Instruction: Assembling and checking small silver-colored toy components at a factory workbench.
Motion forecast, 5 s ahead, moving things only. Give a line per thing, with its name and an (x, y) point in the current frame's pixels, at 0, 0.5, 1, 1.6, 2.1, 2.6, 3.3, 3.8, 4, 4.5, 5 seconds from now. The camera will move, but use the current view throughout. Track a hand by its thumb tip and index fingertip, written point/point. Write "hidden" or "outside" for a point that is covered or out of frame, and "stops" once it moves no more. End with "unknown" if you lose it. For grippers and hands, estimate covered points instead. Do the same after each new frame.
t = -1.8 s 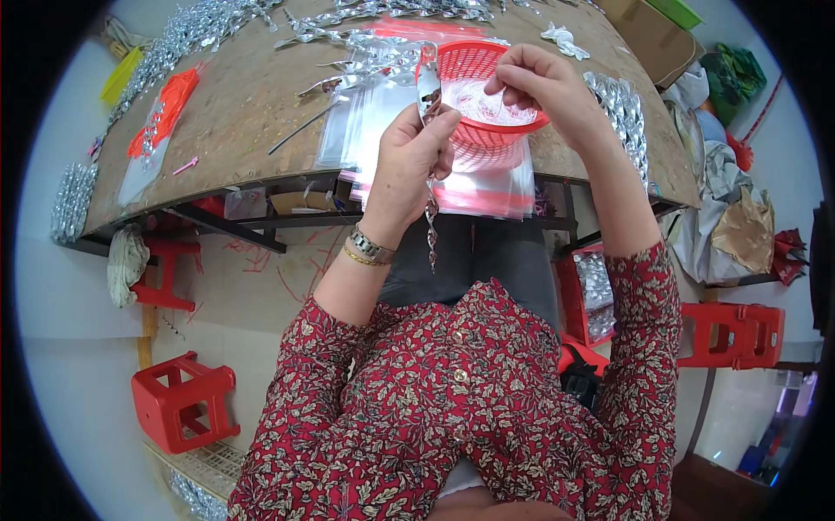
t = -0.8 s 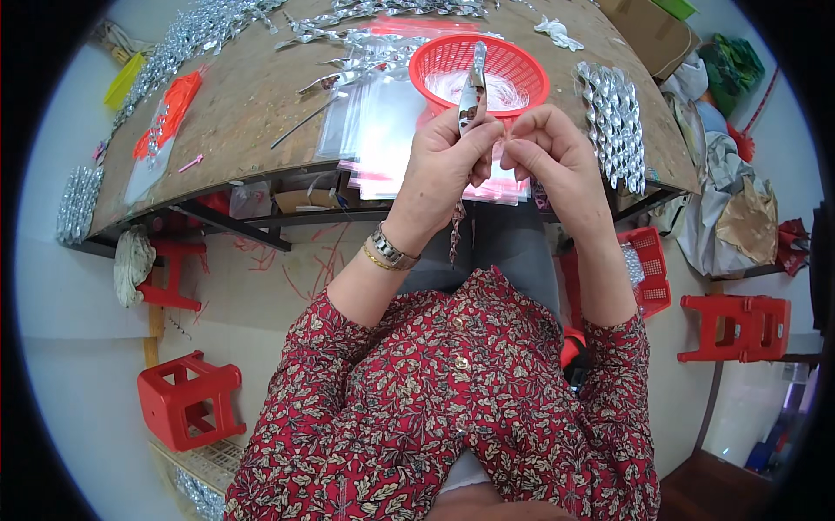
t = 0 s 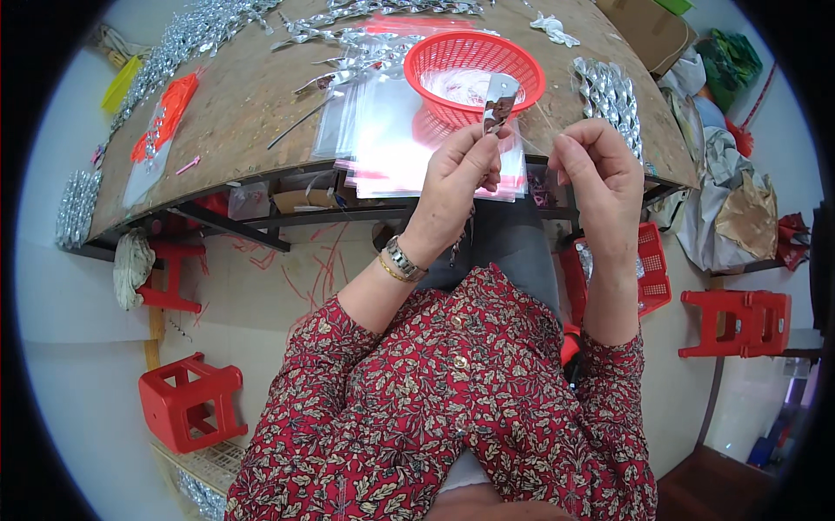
twisted silver foil strip: (493, 124) (504, 129) (507, 136) (508, 147) (523, 164) (545, 176) (509, 209) (483, 207) stops
thin white string: (548, 122) (541, 127) (534, 126) (535, 121) (528, 132) (530, 149) (528, 186) (529, 202) (530, 208) (539, 195) (531, 178)
left hand: (487, 137)/(508, 137) (502, 157)/(508, 144) (507, 163)/(509, 146) (511, 173)/(510, 154) (527, 189)/(526, 164) (534, 190)/(539, 173) (512, 185)/(517, 187) (438, 126)/(450, 128) (430, 123)/(443, 124) (442, 113)/(453, 119) (463, 117)/(473, 121)
right hand: (563, 141)/(559, 146) (556, 146)/(553, 152) (550, 145)/(546, 151) (553, 142)/(549, 147) (564, 141)/(564, 140) (570, 167)/(565, 167) (540, 195)/(536, 190) (574, 218)/(565, 207) (574, 228)/(565, 226) (585, 214)/(582, 201) (569, 182)/(569, 166)

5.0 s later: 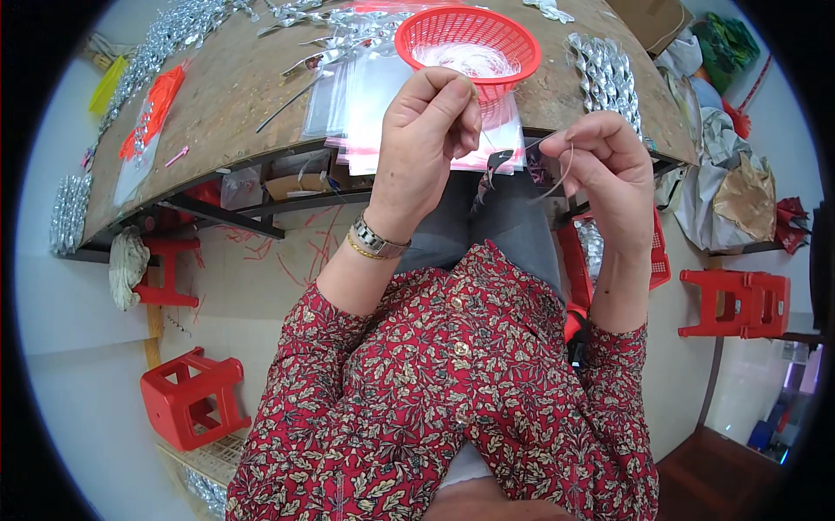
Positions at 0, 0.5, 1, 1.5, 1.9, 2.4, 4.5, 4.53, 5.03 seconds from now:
twisted silver foil strip: (485, 181) (488, 184) (492, 185) (491, 187) (489, 191) (492, 189) (504, 223) stops
thin white string: (532, 146) (542, 145) (540, 135) (529, 96) (538, 128) (525, 123) (516, 173) stops
left hand: (458, 84)/(469, 88) (474, 87)/(487, 87) (499, 83)/(507, 67) (517, 101)/(520, 74) (521, 123)/(528, 119) (501, 106)/(510, 108) stops
right hand: (572, 150)/(571, 133) (588, 120)/(586, 115) (560, 115)/(553, 86) (543, 115)/(534, 102) (555, 108)/(545, 107) (547, 125)/(540, 109) (521, 154)/(520, 102) (521, 154)/(521, 102) (516, 159)/(519, 104)

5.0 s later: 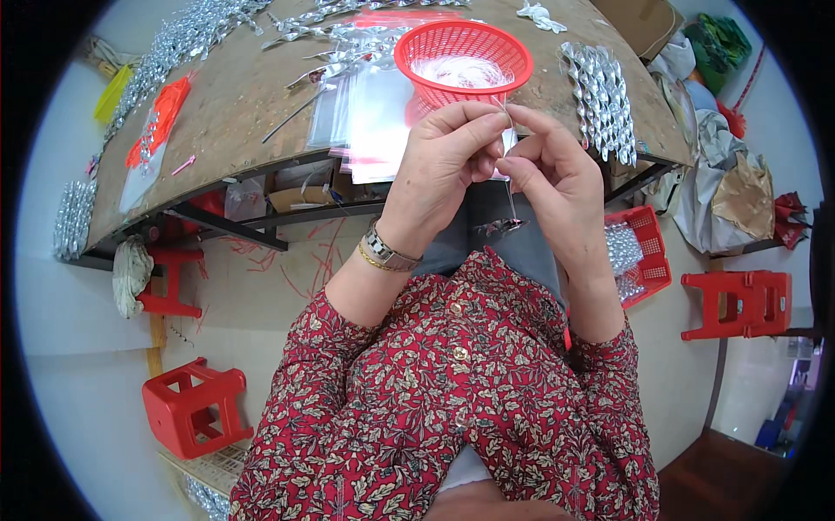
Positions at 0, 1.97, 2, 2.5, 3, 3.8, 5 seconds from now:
twisted silver foil strip: (497, 227) (499, 253) (499, 254) (500, 250) (483, 217) (507, 208) (479, 224)
thin white string: (508, 180) (520, 193) (520, 193) (531, 189) (543, 143) (526, 170) (536, 159)
left hand: (492, 115)/(502, 116) (527, 152)/(527, 152) (527, 152)/(527, 153) (536, 145)/(547, 152) (521, 140)/(528, 143) (515, 141)/(523, 143) (525, 164)/(531, 164)
right hand: (509, 163)/(511, 112) (553, 145)/(546, 125) (552, 146)/(546, 127) (567, 133)/(569, 125) (572, 137)/(568, 142) (574, 154)/(567, 153) (549, 187)/(555, 182)

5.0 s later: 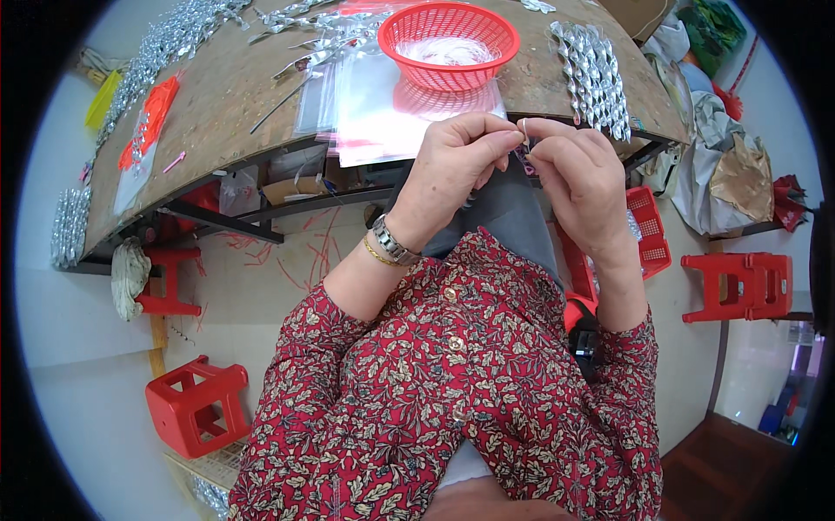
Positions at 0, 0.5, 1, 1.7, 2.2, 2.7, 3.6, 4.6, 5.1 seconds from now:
right hand: (539, 159)/(545, 153) (534, 163)/(535, 157) (538, 151)/(538, 147) (541, 142)/(534, 139) (540, 142)/(538, 141) (556, 130)/(547, 124) (541, 136)/(536, 136) (544, 143)/(542, 135) (542, 146)/(546, 142)

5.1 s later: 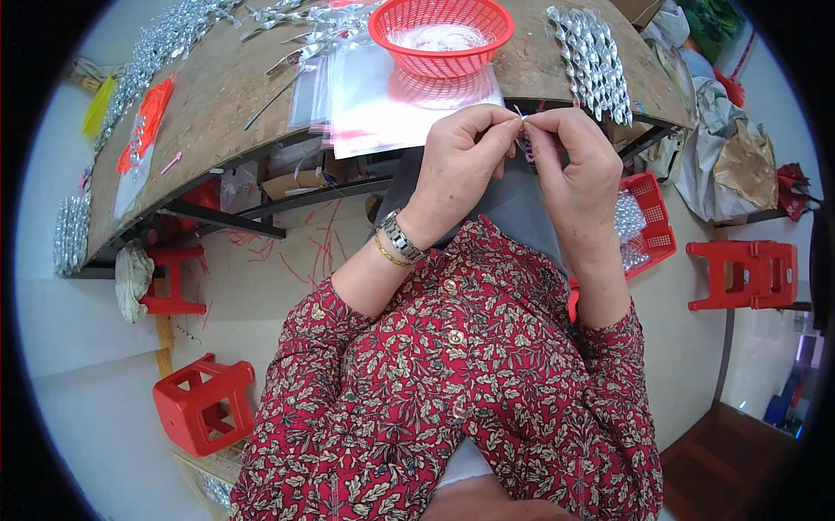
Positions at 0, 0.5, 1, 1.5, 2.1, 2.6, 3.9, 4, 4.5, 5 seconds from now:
right hand: (539, 131)/(543, 126) (541, 127)/(542, 122) (539, 126)/(542, 122) (540, 124)/(540, 121) (538, 124)/(532, 117) (540, 123)/(534, 121) (561, 113)/(544, 112) (563, 114)/(543, 110) (538, 139)/(532, 137) (548, 127)/(540, 123)

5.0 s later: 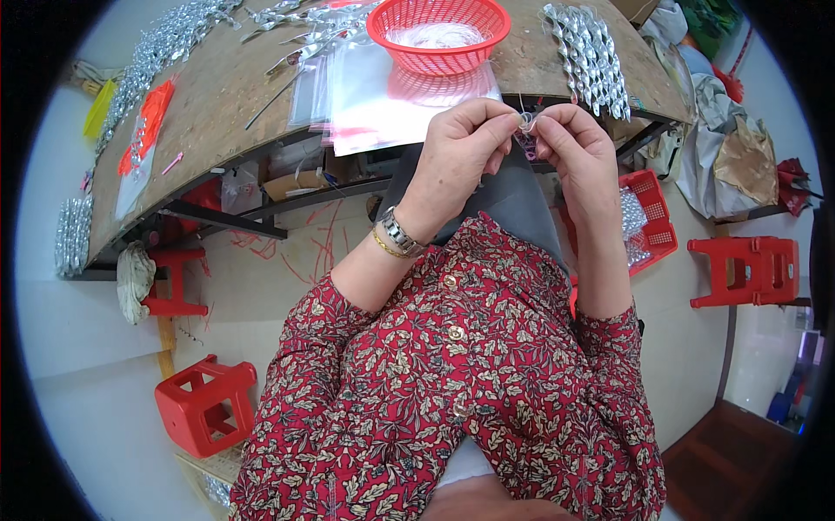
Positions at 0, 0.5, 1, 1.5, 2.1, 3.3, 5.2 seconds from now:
twisted silver foil strip: hidden hidden hidden hidden (473, 186) (490, 170) (479, 202)
thin white string: (526, 120) (524, 121) (521, 117) (514, 120) (508, 114) (545, 87) (495, 172)
left hand: (513, 119)/(520, 122) (514, 121)/(520, 125) (509, 118)/(516, 123) (503, 113)/(511, 119) (499, 110)/(507, 113) (533, 92)/(546, 103) (516, 110)/(527, 122)
right hand: (545, 121)/(537, 117) (537, 123)/(531, 118) (542, 117)/(530, 114) (528, 127)/(523, 131) (547, 121)/(541, 100) (562, 75)/(551, 78) (552, 90)/(540, 84)

